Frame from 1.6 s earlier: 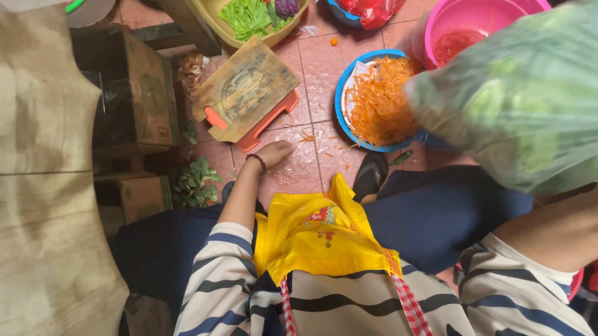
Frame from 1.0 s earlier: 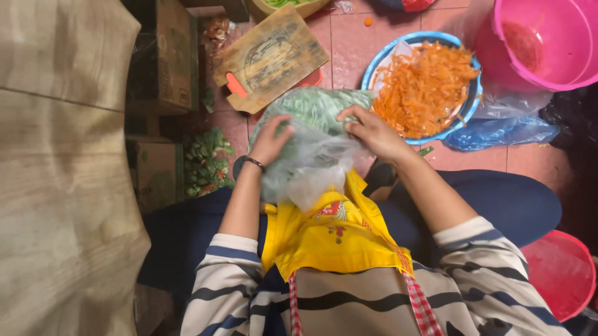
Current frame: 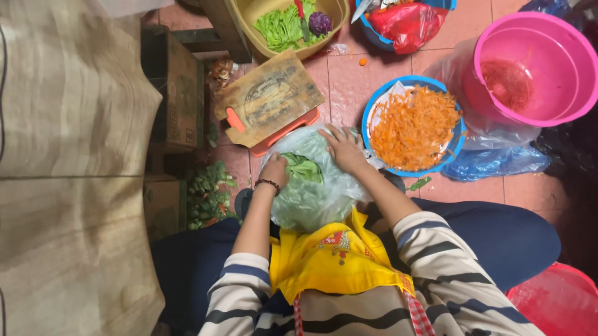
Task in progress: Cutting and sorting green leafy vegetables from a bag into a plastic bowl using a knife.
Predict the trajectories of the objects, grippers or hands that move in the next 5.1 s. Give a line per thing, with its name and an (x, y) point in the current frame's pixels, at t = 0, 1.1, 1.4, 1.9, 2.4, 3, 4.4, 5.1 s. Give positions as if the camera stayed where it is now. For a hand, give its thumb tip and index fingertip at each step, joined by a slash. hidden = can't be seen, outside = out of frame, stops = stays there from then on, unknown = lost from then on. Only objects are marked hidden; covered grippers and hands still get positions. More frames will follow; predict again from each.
clear plastic bag of leafy greens: (316, 177) (314, 161) (306, 167) (299, 213) (299, 213) (299, 213) (322, 184) (346, 194)
large red-handled knife: hidden hidden (362, 18) (337, 154) (316, 147) (317, 174) (340, 157) (347, 144)
left hand: (287, 174)/(286, 166) (289, 160)/(283, 145) (297, 146)/(283, 125) (343, 167)/(334, 165) (324, 151)/(319, 151) (301, 146)/(292, 146) (298, 182)/(294, 181) (300, 181)/(298, 171)
right hand: (329, 148)/(319, 131) (361, 3)/outside (361, 8)/(352, 2) (350, 139)/(353, 119) (331, 176)/(320, 171) (337, 196)/(327, 195) (334, 170)/(340, 173) (338, 153)/(350, 161)

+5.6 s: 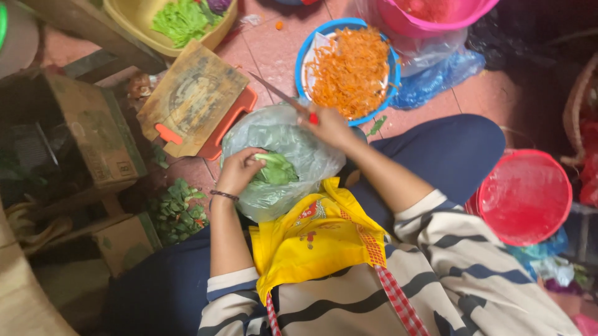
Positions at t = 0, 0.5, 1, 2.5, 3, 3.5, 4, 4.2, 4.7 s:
large red-handled knife: (292, 103) (405, 16) (362, 59) (356, 13) (311, 48) outside (285, 68) (251, 88) (177, 113)
pink plastic basin: (435, 13) outside (341, 18) (339, 33) (347, 41) (265, 30) (325, 75) (378, 111) (279, 59)
leafy green vegetable: (273, 166) (255, 166) hidden hidden hidden hidden hidden hidden hidden
left hand: (262, 167)/(263, 155) (250, 145)/(259, 149) (235, 126)/(245, 120) (287, 136)/(262, 113) (291, 141)/(263, 117) (249, 136)/(226, 116) (270, 132)/(280, 118) (284, 138)/(290, 124) (248, 123)/(232, 106)
right hand: (300, 123)/(310, 120) (415, 22)/(415, 5) (373, 69)/(375, 66) (335, 33)/(329, 25) (298, 72)/(292, 66) outside (349, 27)/(347, 14) (372, 1)/outside outside

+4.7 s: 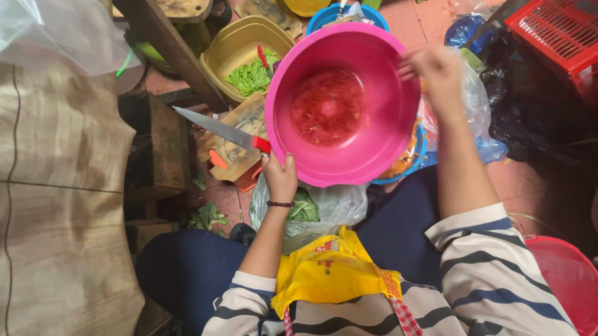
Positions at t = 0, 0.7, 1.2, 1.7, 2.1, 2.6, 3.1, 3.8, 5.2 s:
large red-handled knife: (238, 136) (231, 157) (225, 167) (213, 170) (216, 173) (214, 172) (213, 167) (182, 181) hidden
pink plastic basin: (342, 105) (344, 93) (336, 86) (332, 84) (331, 85) (327, 85) (323, 90) (246, 114) (240, 115)
left hand: (291, 156)/(282, 141) (289, 157)/(276, 143) (286, 156)/(270, 144) (280, 154)/(268, 146) (282, 153)/(271, 147) (280, 152)/(268, 146) (270, 145)/(254, 138) (229, 170)/(209, 171) (319, 183)/(311, 178)
right hand: (412, 56)/(407, 60) (362, 87)/(360, 76) (338, 108)/(335, 100) (338, 100)/(331, 96) (316, 116)/(312, 113) (305, 128)/(310, 126) (343, 154)/(343, 151) (348, 137)/(342, 129) (324, 168)/(310, 159)

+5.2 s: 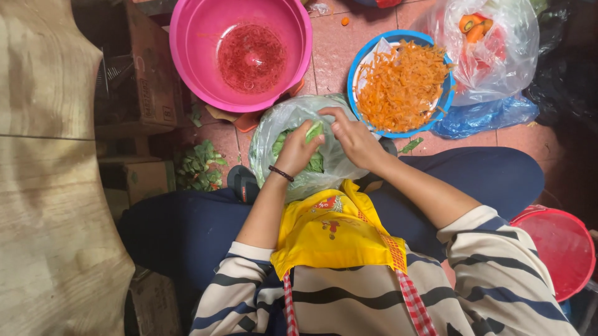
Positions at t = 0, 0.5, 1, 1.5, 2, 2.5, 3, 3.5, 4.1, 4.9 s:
large red-handled knife: hidden hidden (408, 42) (381, 66) (353, 92) (346, 96) (352, 100) (374, 83) (359, 97) (339, 114)
small leafy green sprig: (313, 133) (301, 125) (289, 118) (307, 107) (316, 107) (319, 105) (319, 115) (263, 98) (236, 76) (236, 76)
single green leaf: hidden hidden hidden hidden hidden hidden hidden (355, 91) (370, 81) (365, 83)
left hand: (326, 138)/(316, 132) (326, 138)/(325, 142) (273, 107)/(292, 90) (275, 101)/(302, 86) (279, 102)/(305, 89) (316, 116)/(312, 96) (307, 113)/(312, 100) (264, 94)/(262, 87) (318, 164)/(307, 154) (328, 139)/(316, 114)
right hand: (335, 123)/(319, 111) (321, 131)/(324, 127) (413, 51)/(424, 48) (304, 135)/(309, 108) (334, 98)/(333, 102) (318, 110)/(332, 101) (324, 112)/(335, 113) (353, 91)/(361, 99) (379, 91)/(383, 84) (317, 140)/(319, 122)

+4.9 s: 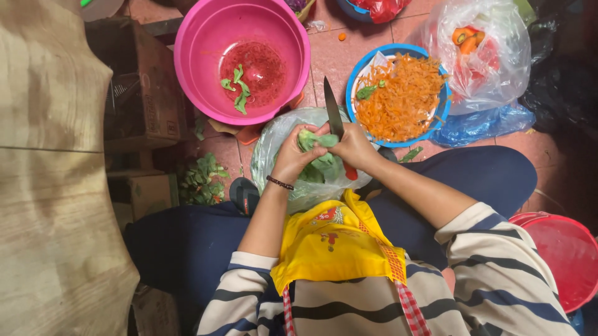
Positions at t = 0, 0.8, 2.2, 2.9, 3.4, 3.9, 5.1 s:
large red-handled knife: (337, 128) (320, 148) (325, 147) (338, 126) (346, 111) (316, 101) (308, 80)
broad-leaved green vegetable: (318, 149) (311, 161) (316, 153) (316, 154) (324, 135) (299, 122) (240, 89)
left hand: (328, 152)/(315, 128) (326, 151)/(313, 131) (325, 150)/(317, 146) (319, 136)/(319, 131) (297, 124)/(316, 115) (287, 126)/(286, 111) (237, 119)/(237, 106)
right hand: (317, 153)/(319, 136) (317, 145)/(302, 124) (323, 148)/(311, 129) (362, 95)/(395, 65) (331, 119)/(326, 111) (298, 103)/(299, 112) (290, 67)/(286, 61)

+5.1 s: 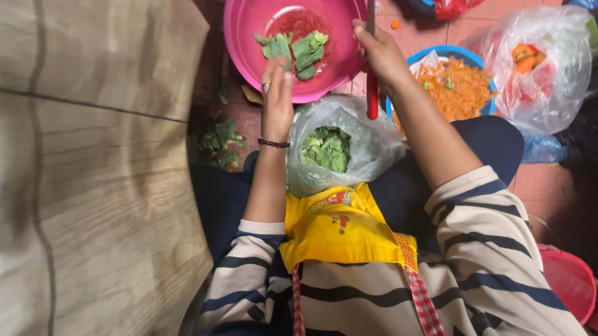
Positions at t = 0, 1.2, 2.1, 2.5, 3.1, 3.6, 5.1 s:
large red-handled knife: (372, 51) (400, 94) (372, 117) (364, 115) (426, 78) (454, 57) (395, 105)
pale-stemmed leafy green vegetable: hidden (341, 123) (345, 114) (351, 110) (320, 70) (295, 58) (295, 58)
left hand: (287, 76)/(287, 60) (345, 117)/(350, 108) (355, 121)/(352, 116) (355, 122)/(356, 118) (342, 84)/(324, 59) (320, 124)/(320, 121) (347, 107)/(354, 109)
right hand: (360, 31)/(353, 22) (380, 99)/(377, 95) (372, 114)/(357, 99) (363, 116)/(361, 107) (436, 65)/(419, 85) (460, 54)/(458, 51) (368, 124)/(371, 99)

